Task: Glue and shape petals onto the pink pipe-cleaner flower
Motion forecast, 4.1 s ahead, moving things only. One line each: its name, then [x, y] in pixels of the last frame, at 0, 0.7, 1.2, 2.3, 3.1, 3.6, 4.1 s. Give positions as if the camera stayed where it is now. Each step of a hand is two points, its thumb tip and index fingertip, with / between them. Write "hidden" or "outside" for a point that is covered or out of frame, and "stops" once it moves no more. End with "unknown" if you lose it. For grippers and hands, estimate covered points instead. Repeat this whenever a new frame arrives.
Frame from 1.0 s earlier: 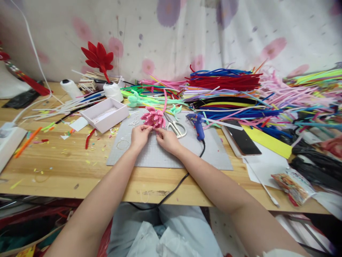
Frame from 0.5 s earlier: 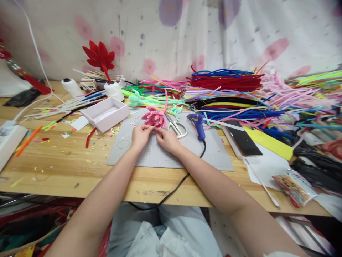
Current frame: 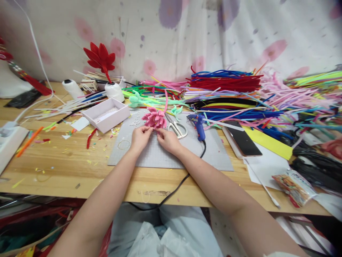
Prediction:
right hand: [158, 135]/[154, 130] [158, 135]/[154, 131] [171, 133]/[167, 134] [171, 130]/[172, 131] [183, 135]/[182, 136] [185, 141]/[184, 141] [203, 132]/[208, 131]

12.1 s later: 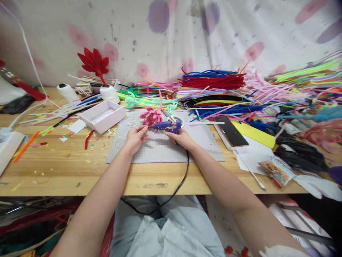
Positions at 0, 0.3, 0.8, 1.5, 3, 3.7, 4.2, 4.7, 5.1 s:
blue hot glue gun: [170, 126] [173, 125] [201, 120] [195, 121] [198, 121] stops
left hand: [150, 127]/[148, 127] [149, 127]/[147, 127] [150, 127]/[148, 127] [150, 129]/[150, 128] [152, 129]/[154, 129] [153, 129]/[154, 129] [150, 131]/[153, 130] [148, 137]/[155, 130] [149, 137]/[156, 131]
right hand: [164, 132]/[171, 136] [168, 132]/[171, 136] [196, 124]/[198, 125] [193, 128]/[201, 128] [158, 132]/[157, 132] [158, 132]/[156, 132] [158, 132]/[157, 132] [157, 131]/[159, 133] [156, 131]/[158, 134]

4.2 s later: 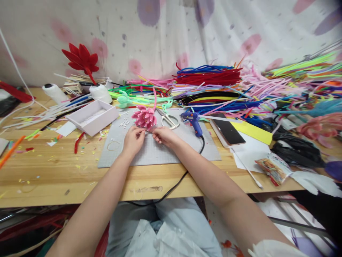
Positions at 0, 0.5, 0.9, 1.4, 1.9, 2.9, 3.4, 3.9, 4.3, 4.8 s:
blue hot glue gun: [193, 121] [193, 121] [193, 121] [193, 121] [193, 121] [192, 119] [190, 114] [161, 126] [164, 126] [164, 127]
left hand: [144, 131]/[147, 130] [142, 138]/[149, 130] [143, 138]/[150, 132] [139, 136]/[146, 131] unknown
right hand: [152, 133]/[151, 133] [151, 131]/[153, 134] [151, 132]/[152, 135] [151, 133]/[150, 133] [168, 132]/[167, 132] [188, 124]/[191, 123] [186, 117]/[184, 120] [158, 130]/[160, 134] [158, 131]/[161, 134] [158, 132]/[163, 136]

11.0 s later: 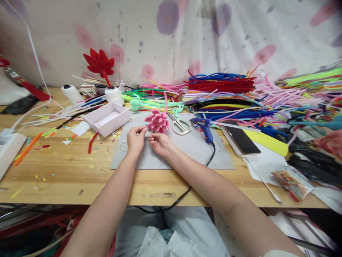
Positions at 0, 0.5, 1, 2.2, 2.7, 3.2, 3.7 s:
left hand: [146, 129]/[147, 128] [149, 128]/[150, 129] [149, 129]/[149, 129] [151, 132]/[150, 129] [151, 130]/[151, 131] [152, 129]/[150, 130] [139, 126]/[142, 123]
right hand: [150, 136]/[151, 133] [154, 136]/[153, 131] [153, 136]/[153, 132] [152, 136]/[153, 133] [152, 137]/[151, 132] [153, 137]/[151, 133] [175, 122]/[177, 123]

